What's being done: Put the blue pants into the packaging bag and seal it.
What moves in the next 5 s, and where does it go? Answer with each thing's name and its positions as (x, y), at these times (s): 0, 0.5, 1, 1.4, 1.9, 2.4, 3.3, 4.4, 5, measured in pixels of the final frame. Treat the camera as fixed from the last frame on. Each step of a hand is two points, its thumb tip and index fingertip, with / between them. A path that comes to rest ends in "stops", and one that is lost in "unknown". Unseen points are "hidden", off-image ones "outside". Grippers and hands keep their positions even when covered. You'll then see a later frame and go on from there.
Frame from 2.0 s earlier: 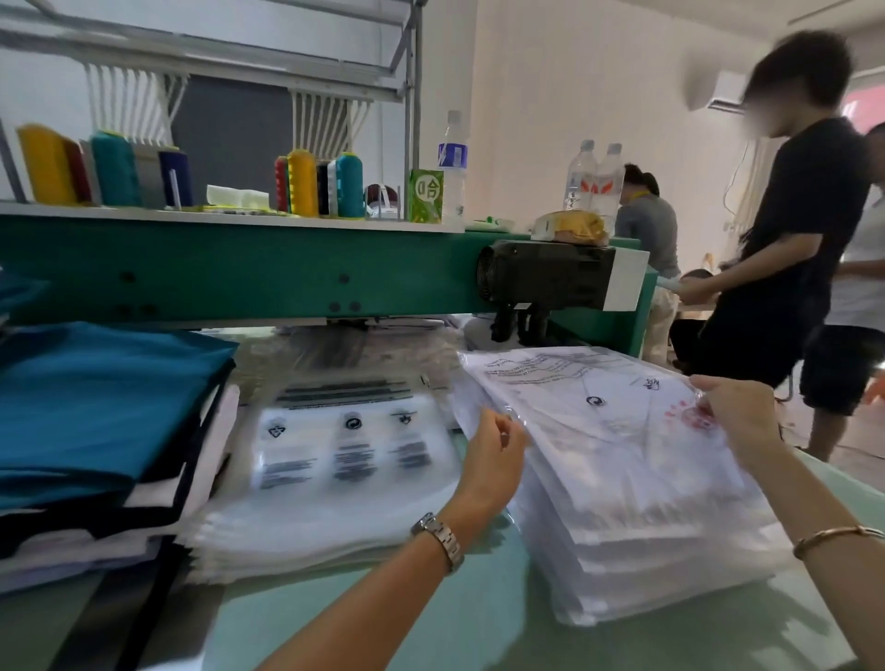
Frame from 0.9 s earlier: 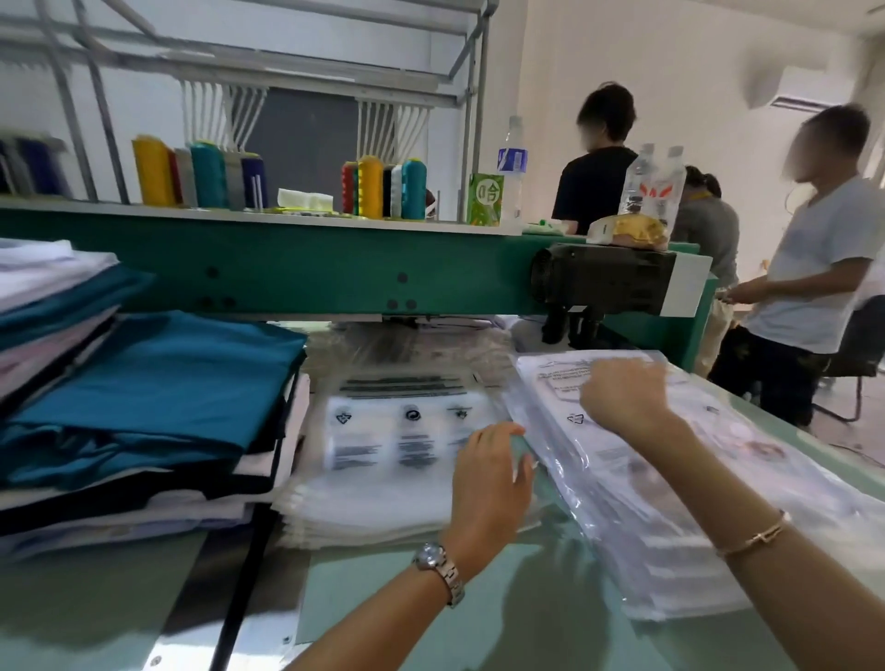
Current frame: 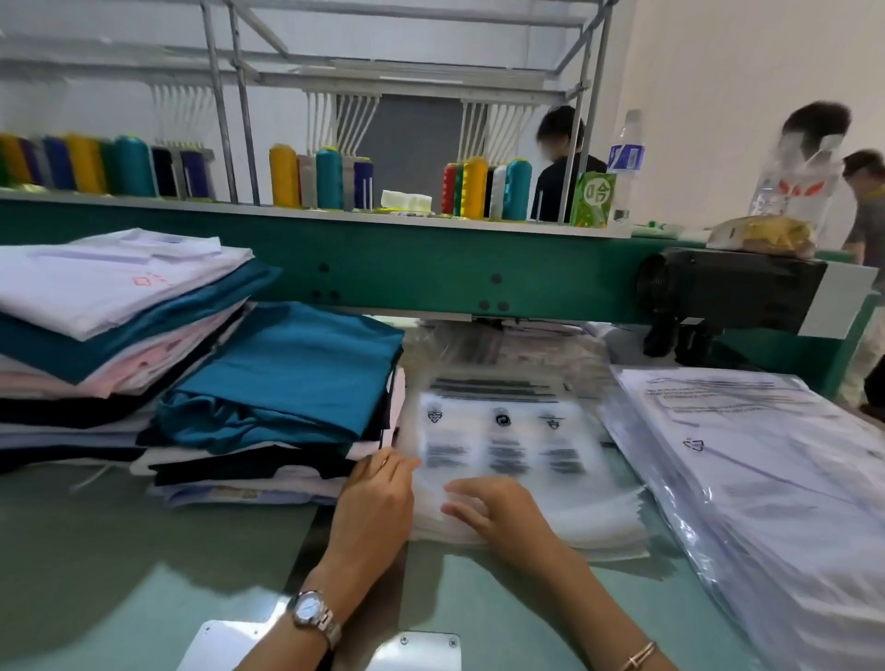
left hand: (403, 486)/(418, 474) (421, 481)/(422, 485) (431, 493)/(428, 497) (418, 485)/(419, 491) (396, 481)/(404, 477) (387, 479)/(396, 475) (465, 513)/(478, 499) (476, 532)/(481, 516) (358, 426)/(360, 373)
right hand: (442, 500)/(445, 483) (443, 485)/(439, 470) (431, 493)/(439, 495) (495, 503)/(499, 504) (657, 552)/(632, 526) (654, 519)/(633, 492) (503, 490)/(506, 497) (498, 479)/(496, 479) (501, 504)/(499, 495)

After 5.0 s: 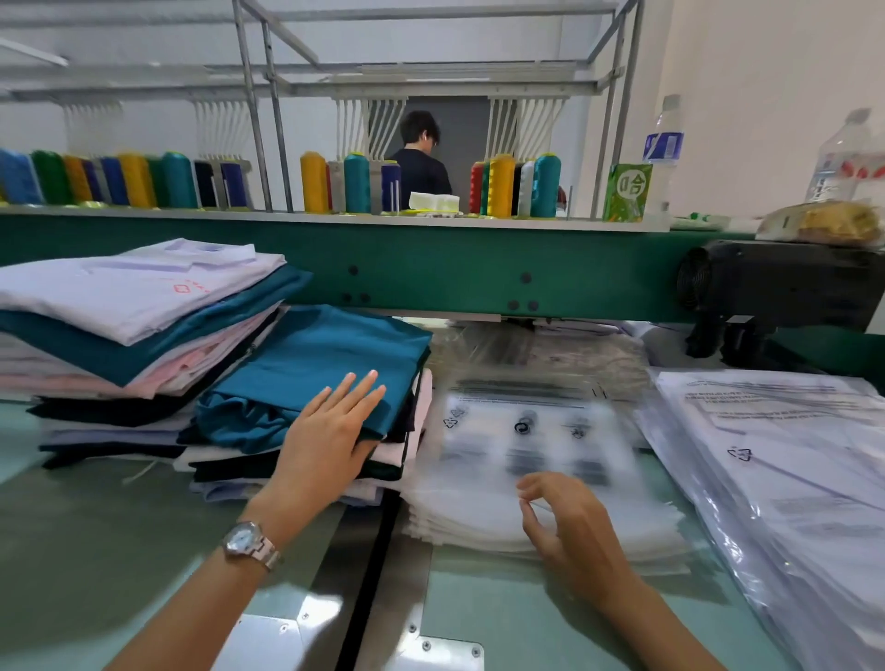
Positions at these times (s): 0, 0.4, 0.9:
folded blue pants: (321, 374) (313, 370) (306, 362)
left hand: (382, 429)/(383, 376) (352, 363)/(343, 388) (366, 360)/(356, 369)
right hand: (527, 511)/(525, 502) (502, 486)/(491, 472) (423, 354)/(414, 348)

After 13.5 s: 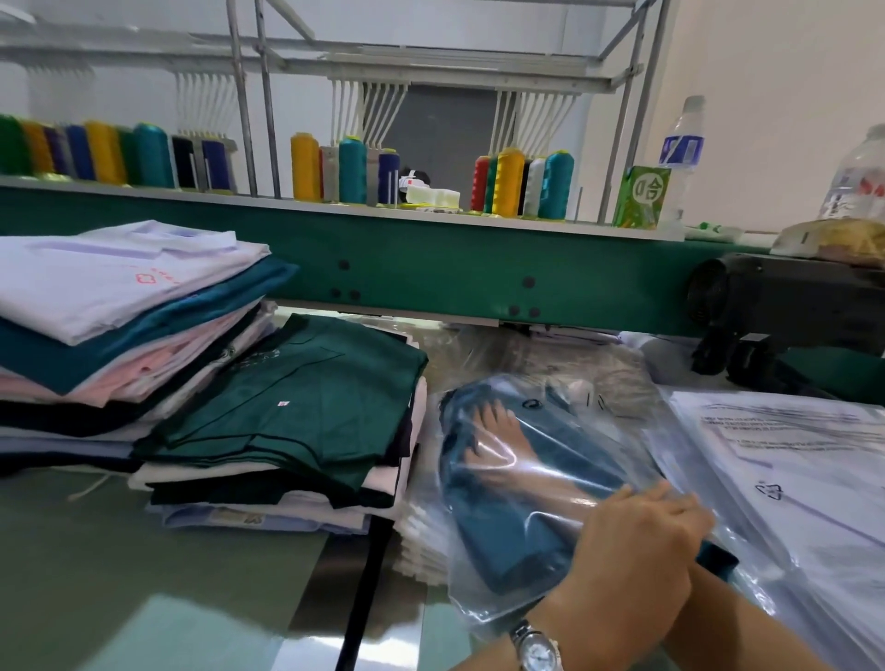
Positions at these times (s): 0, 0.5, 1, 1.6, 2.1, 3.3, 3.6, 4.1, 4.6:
clear zip packaging bag: (553, 484) (550, 493) (548, 501) (557, 508) (553, 508) (544, 511) (543, 509) (545, 508) (545, 496)

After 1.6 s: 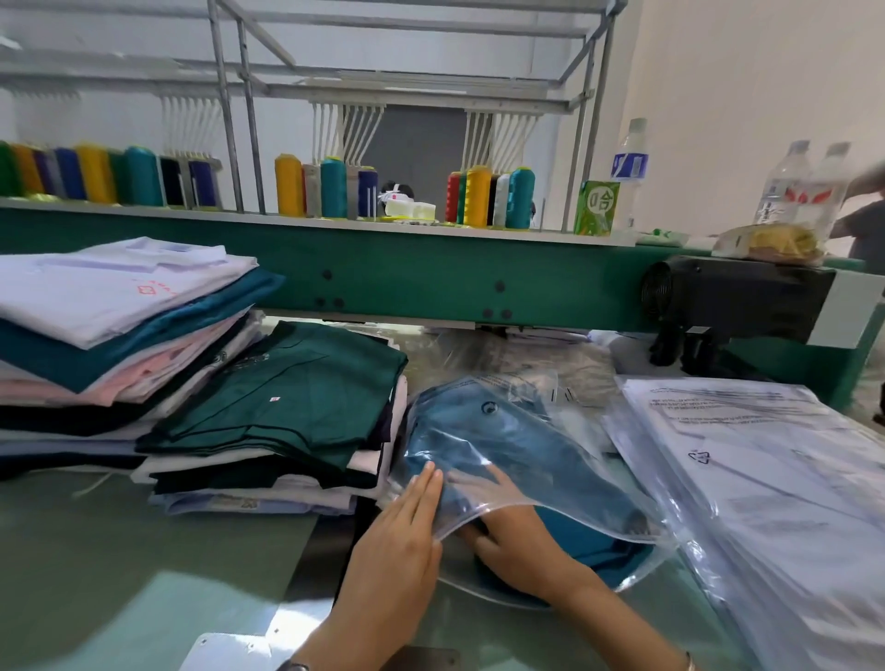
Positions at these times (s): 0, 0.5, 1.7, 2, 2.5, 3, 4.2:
folded blue pants: (519, 481) (513, 491) (512, 498) (512, 497) (517, 499) (517, 484) (520, 462)
left hand: (432, 550)/(439, 476) (443, 538)/(464, 479) (419, 450)/(423, 452) (412, 434)/(416, 432) (421, 444)/(409, 442) (435, 410)/(419, 424) (500, 438)/(483, 407)
right hand: (456, 509)/(426, 481) (501, 491)/(495, 472) (532, 454)/(554, 438) (532, 443)/(550, 431) (547, 453)/(555, 435) (497, 423)/(506, 399) (433, 570)/(422, 503)

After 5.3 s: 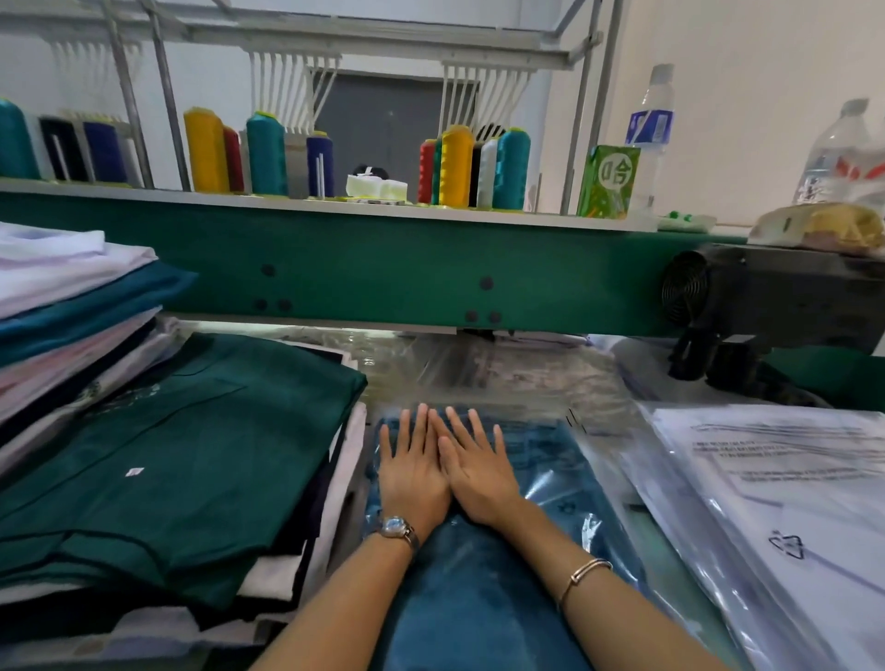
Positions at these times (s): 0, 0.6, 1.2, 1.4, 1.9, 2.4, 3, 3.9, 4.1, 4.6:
clear zip packaging bag: (491, 546) (492, 561) (499, 566) (497, 561) (498, 581) (505, 602) (501, 588) (509, 602) stops
folded blue pants: (491, 551) (492, 565) (499, 574) (503, 576) (498, 593) (505, 612) (501, 585) (509, 597) (506, 590) (508, 587)
left hand: (446, 451)/(430, 406) (452, 454)/(420, 426) (477, 487)/(450, 420) (503, 582)/(487, 502) outside/(461, 565) outside/(510, 591) outside outside outside outside
right hand: (441, 440)/(435, 408) (490, 444)/(503, 429) (524, 436)/(534, 426) (467, 462)/(461, 466) (533, 602)/(535, 550) (595, 655)/(588, 575) outside/(611, 584) outside outside outside

